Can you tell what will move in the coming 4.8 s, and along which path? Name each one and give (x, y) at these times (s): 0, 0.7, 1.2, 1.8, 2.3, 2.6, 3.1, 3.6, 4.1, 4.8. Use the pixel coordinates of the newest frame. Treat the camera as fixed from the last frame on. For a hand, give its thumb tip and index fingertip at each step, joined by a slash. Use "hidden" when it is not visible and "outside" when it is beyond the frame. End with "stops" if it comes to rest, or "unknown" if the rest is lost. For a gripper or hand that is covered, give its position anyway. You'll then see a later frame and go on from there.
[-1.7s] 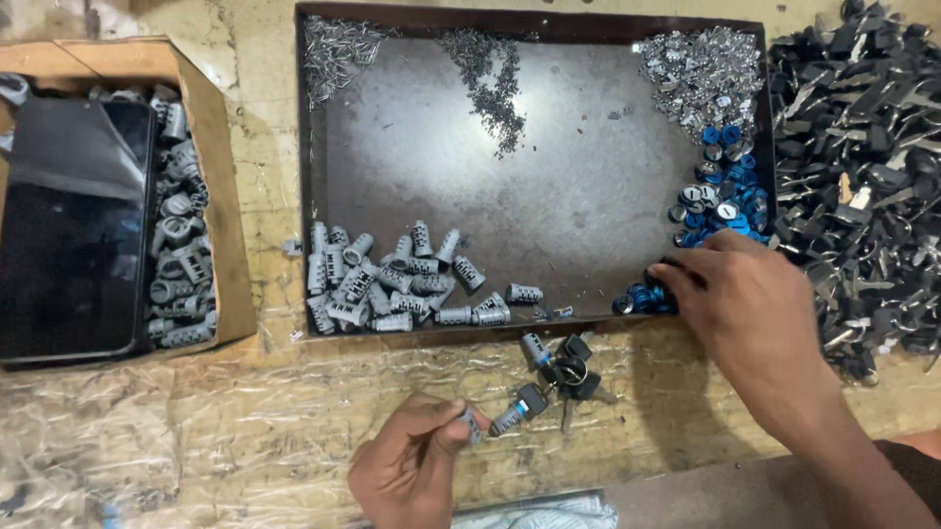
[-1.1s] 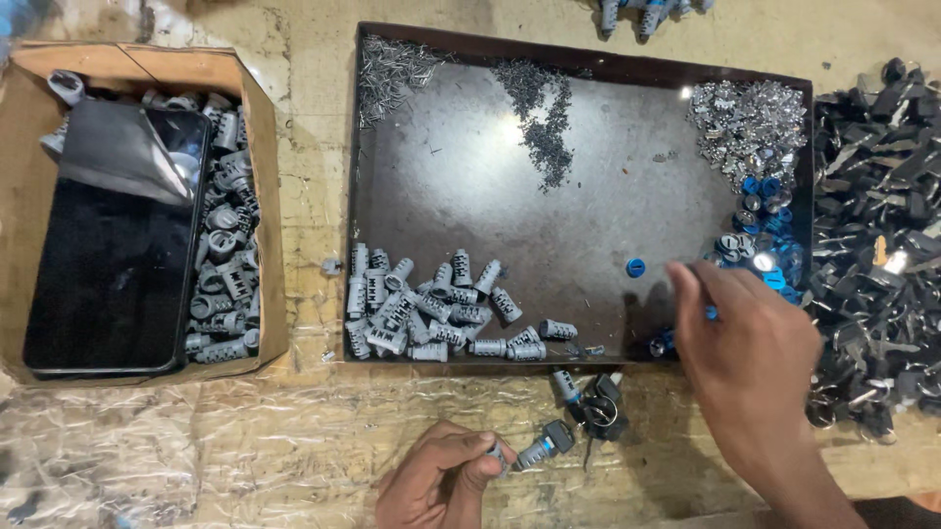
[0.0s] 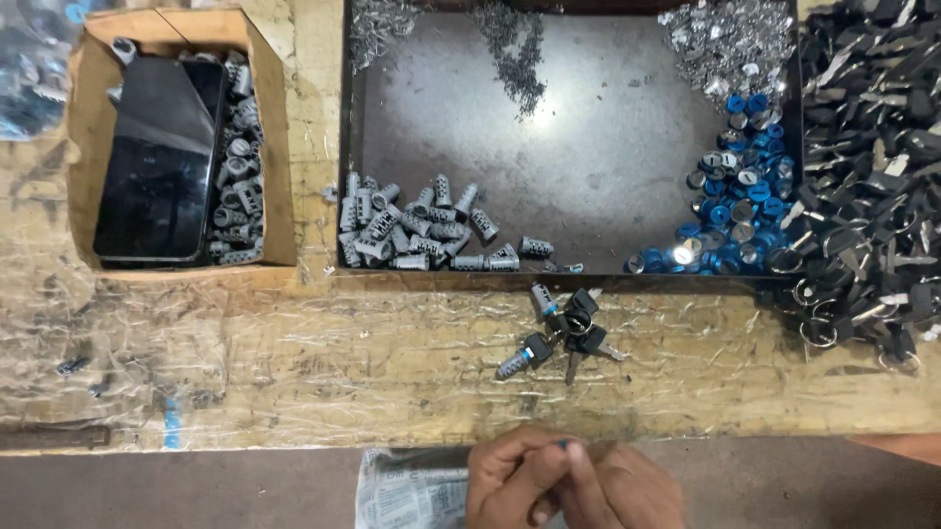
bunch of black-headed keys with lock cylinders: (563, 332) (578, 333) (570, 364) (586, 361) (543, 322) stops
grey lock cylinder: (517, 389) (473, 368) (506, 376) hidden hidden hidden hidden hidden hidden hidden
blue lock cap: (562, 444) (489, 364) (519, 376) hidden hidden hidden hidden hidden hidden hidden
tiny silver metal plate: hidden hidden hidden hidden (661, 95) hidden hidden hidden (570, 383) hidden
left hand: (565, 444)/(584, 443) (493, 367)/(500, 357) (528, 384)/(530, 364) (558, 383)/(572, 366) (537, 408)/(554, 376) (541, 377)/(544, 364) (494, 349)/(495, 338) (480, 345)/(490, 346) (534, 373)/(541, 386) (520, 375)/(514, 379)
right hand: (570, 471)/(576, 456) (624, 369)/(639, 361) (579, 386)/(575, 366) (587, 374)/(588, 360) (669, 101)/(667, 84) (634, 224)/(633, 212) (586, 175)/(573, 152) (576, 140)/(580, 133) (604, 392)/(591, 386) (555, 356)/(555, 341)

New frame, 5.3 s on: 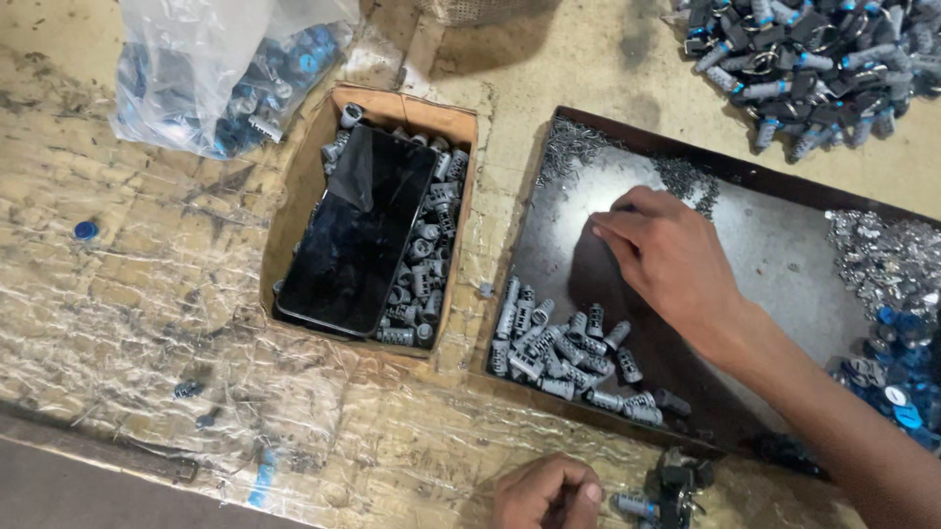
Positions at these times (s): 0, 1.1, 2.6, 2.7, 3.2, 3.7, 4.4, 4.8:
grey lock cylinder: (672, 401) (672, 401) (672, 401) (672, 401) (672, 401) (672, 401) outside outside
tiny silver metal plate: hidden hidden (606, 520) (626, 528) outside hidden hidden hidden
left hand: (593, 481)/(586, 492) (588, 464)/(587, 477) (582, 497)/(593, 511) (601, 512)/(615, 520) outside outside (625, 513)/(634, 528) (644, 528)/outside
right hand: (603, 238)/(600, 229) (607, 221)/(600, 210) outside/(625, 528) outside outside outside/(625, 511) outside/(668, 486) outside

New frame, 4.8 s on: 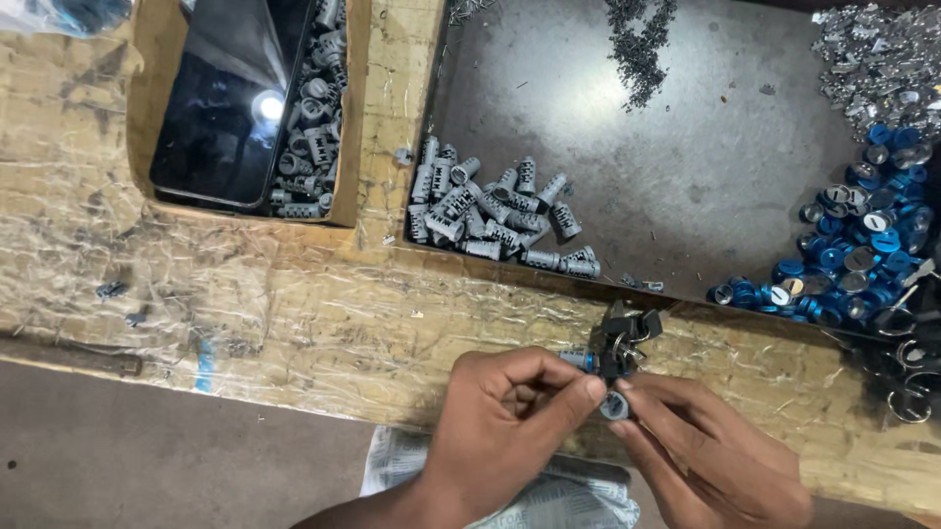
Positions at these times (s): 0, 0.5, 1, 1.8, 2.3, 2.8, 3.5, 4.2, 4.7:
bunch of black-headed keys with lock cylinders: (619, 338) (619, 338) (619, 338) (619, 338) (619, 338) (619, 338) (619, 338) (623, 346) (660, 418)
grey lock cylinder: (613, 406) (610, 421) (604, 448) (576, 442) (535, 374) (542, 372) (518, 369) (494, 367) (572, 385)
blue lock cap: hidden hidden hidden hidden hidden (691, 218) (597, 293) (504, 367) (580, 387)
left hand: (595, 386)/(599, 395) (596, 412)/(589, 408) (587, 433)/(569, 441) (570, 444)/(568, 426) (532, 368)/(532, 362) (543, 376)/(538, 366) (572, 486)/(573, 454) (510, 371)/(506, 355) (582, 394)/(589, 376)
right hand: (620, 425)/(633, 392) (608, 438)/(615, 400) (604, 457)/(615, 419) (565, 452)/(564, 459) (724, 288)/(734, 282) (703, 248)/(706, 217) (574, 494)/(579, 478) (593, 343)/(624, 314) (654, 405)/(650, 383)

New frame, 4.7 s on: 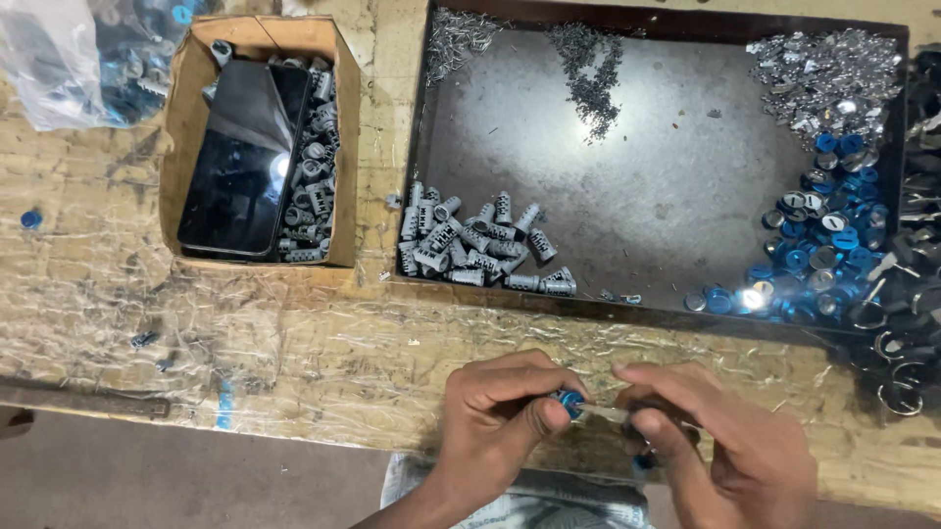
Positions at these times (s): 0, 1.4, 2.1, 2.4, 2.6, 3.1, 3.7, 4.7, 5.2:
bunch of black-headed keys with lock cylinders: (644, 426) (602, 356) stops
tiny silver metal plate: hidden (771, 128) hidden hidden hidden hidden hidden (644, 410) hidden
left hand: (571, 408)/(580, 392) (518, 385)/(520, 371) (595, 370)/(604, 368) (581, 363)/(590, 361) (604, 386)/(612, 384) (577, 385)/(582, 389) (549, 370)/(550, 379) (619, 409)/(612, 409) (597, 409)/(580, 406)
right hand: (647, 418)/(641, 396) (772, 127)/(776, 119) (699, 274)/(687, 252) (752, 173)/(756, 138) (661, 399)/(637, 381) (652, 243)/(643, 232) (685, 137)/(688, 126) (677, 407)/(646, 406) (656, 393)/(644, 383)

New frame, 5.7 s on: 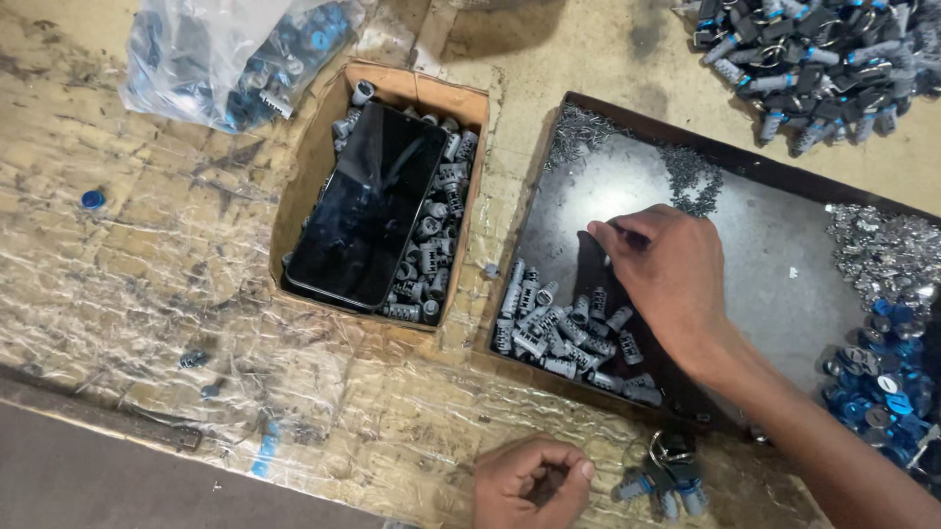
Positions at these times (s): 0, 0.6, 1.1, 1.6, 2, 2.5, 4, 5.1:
grey lock cylinder: hidden hidden hidden hidden hidden hidden (645, 525) (613, 516)
left hand: (583, 465)/(579, 471) (581, 465)/(586, 468) (623, 514)/(634, 526) (616, 518)/(620, 515) (595, 499)/(600, 501) (588, 469)/(593, 481) (639, 516)/outside outside/(625, 528)
right hand: (600, 230)/(612, 229) (615, 451)/(633, 449) outside outside/(635, 516) (663, 462)/(653, 425) (773, 416)/(762, 364) outside/(658, 504) outside/(614, 510)

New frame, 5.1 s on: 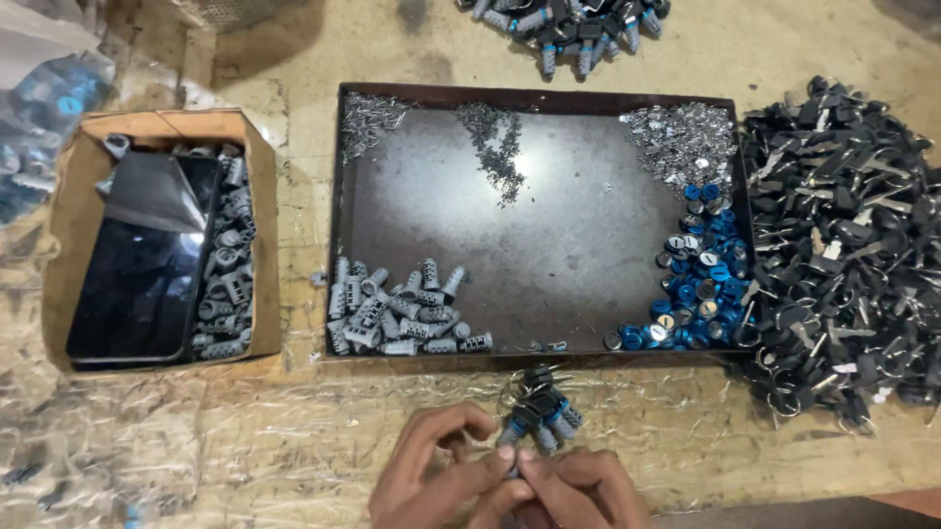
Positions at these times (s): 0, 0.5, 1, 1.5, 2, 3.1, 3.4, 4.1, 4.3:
bunch of black-headed keys with lock cylinders: (540, 407) (540, 407) (540, 407) (540, 407) (540, 407) (551, 427) (535, 412) (581, 460) (525, 463)
grey lock cylinder: (513, 464) (471, 449) (472, 446) (549, 487) hidden hidden hidden hidden hidden
blue lock cap: hidden hidden (613, 260) (564, 486) outside (438, 425) (452, 432) (494, 441) (502, 461)
left hand: (521, 491)/(514, 472) (464, 436)/(464, 430) (464, 436)/(462, 426) (545, 495)/(540, 486) outside/(517, 528) (440, 429)/(445, 415) (454, 435)/(456, 421) (496, 439)/(500, 421) (482, 472)/(497, 445)
right hand: (510, 484)/(521, 458) (682, 247)/(696, 239) (633, 273)/(629, 245) (568, 490)/(573, 477) outside/(540, 522) (584, 432)/(593, 420) (518, 405)/(562, 381) (556, 443)/(553, 447) (525, 467)/(531, 461)

